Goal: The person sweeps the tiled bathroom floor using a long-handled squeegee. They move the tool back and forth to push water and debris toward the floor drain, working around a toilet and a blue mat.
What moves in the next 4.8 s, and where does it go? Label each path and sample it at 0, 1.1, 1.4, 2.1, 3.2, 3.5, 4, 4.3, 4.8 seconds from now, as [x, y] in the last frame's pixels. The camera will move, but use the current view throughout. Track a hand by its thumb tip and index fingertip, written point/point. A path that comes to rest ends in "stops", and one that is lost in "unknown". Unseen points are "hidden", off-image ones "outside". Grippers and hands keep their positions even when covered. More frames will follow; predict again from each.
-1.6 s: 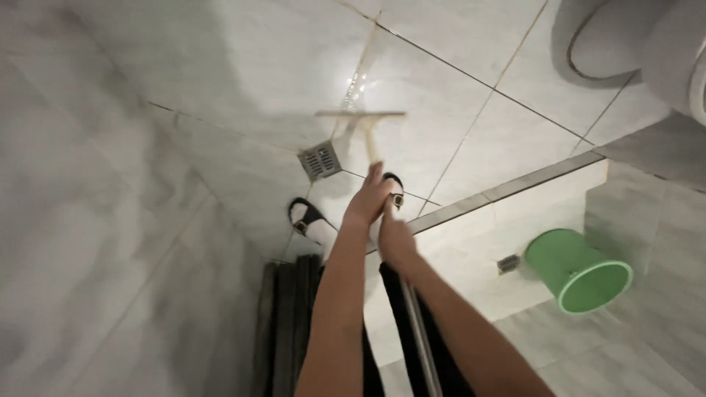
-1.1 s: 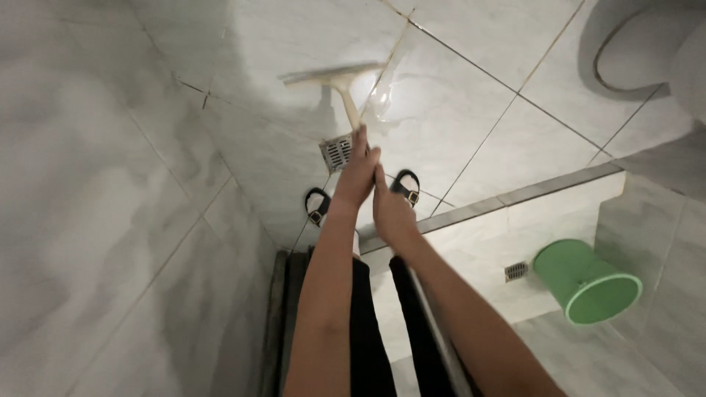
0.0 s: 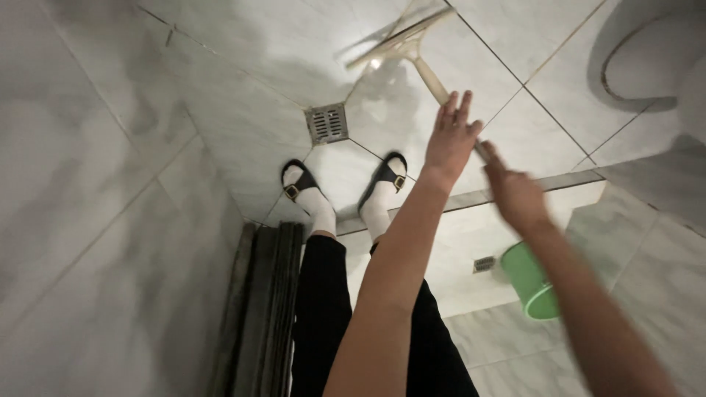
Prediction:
long-handled squeegee with cream head: [455, 112] [555, 6] [462, 66] [435, 80] [425, 108] [411, 109] [411, 102] [399, 107] [401, 118]
left hand: [469, 136]/[476, 127] [533, 23]/outside [440, 83]/[446, 59] [415, 90]/[423, 68] [407, 101]/[416, 88] [391, 112]/[397, 97] [391, 108]/[397, 86] [381, 117]/[386, 94] [380, 124]/[385, 104]
right hand: [487, 174]/[487, 144] [615, 2]/outside [515, 52]/[469, 58] [466, 85]/[439, 78] [446, 125]/[425, 109] [426, 124]/[409, 109] [429, 120]/[407, 106] [419, 123]/[398, 110] [418, 134]/[398, 118]

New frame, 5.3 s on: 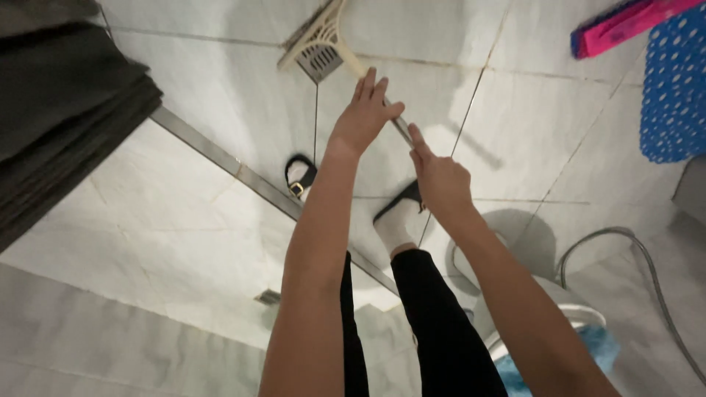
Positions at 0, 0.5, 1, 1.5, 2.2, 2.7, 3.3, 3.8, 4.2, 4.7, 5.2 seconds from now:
long-handled squeegee with cream head: [403, 130] [403, 139] [407, 146] [398, 136] [371, 13] [139, 58] [81, 90] [69, 84] stops
small clump of debris: hidden hidden hidden hidden hidden hidden hidden hidden [290, 67] [267, 89] [271, 83]
left hand: [377, 115]/[402, 110] [374, 122]/[401, 115] [382, 131]/[406, 122] [377, 126]/[388, 116] [317, 41]/[334, 6] [212, 81]/[200, 63] [168, 86]/[152, 90] [272, 73]/[267, 63] [296, 79]/[286, 66] [267, 90]/[268, 88] [270, 85]/[272, 84]
right hand: [415, 158]/[414, 130] [416, 163]/[414, 135] [419, 174]/[417, 145] [412, 161]/[413, 130] [409, 101]/[398, 98] [328, 28]/[324, 19] [308, 20]/[315, 14] [301, 26]/[305, 30] [295, 58]/[299, 58] [284, 63]/[280, 61] [279, 49]/[280, 47]

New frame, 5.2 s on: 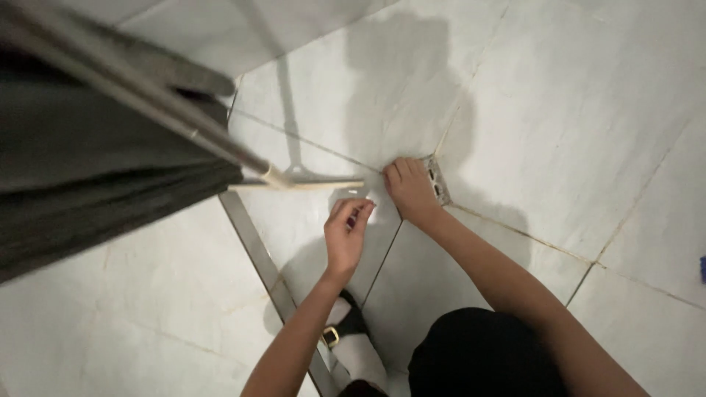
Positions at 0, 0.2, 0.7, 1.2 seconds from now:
small clump of debris: [372, 205] [387, 209] hidden hidden
left hand: [370, 207]/[372, 206] [384, 209]/[387, 207] unknown
right hand: [385, 175]/[388, 174] [406, 179]/[408, 178] unknown

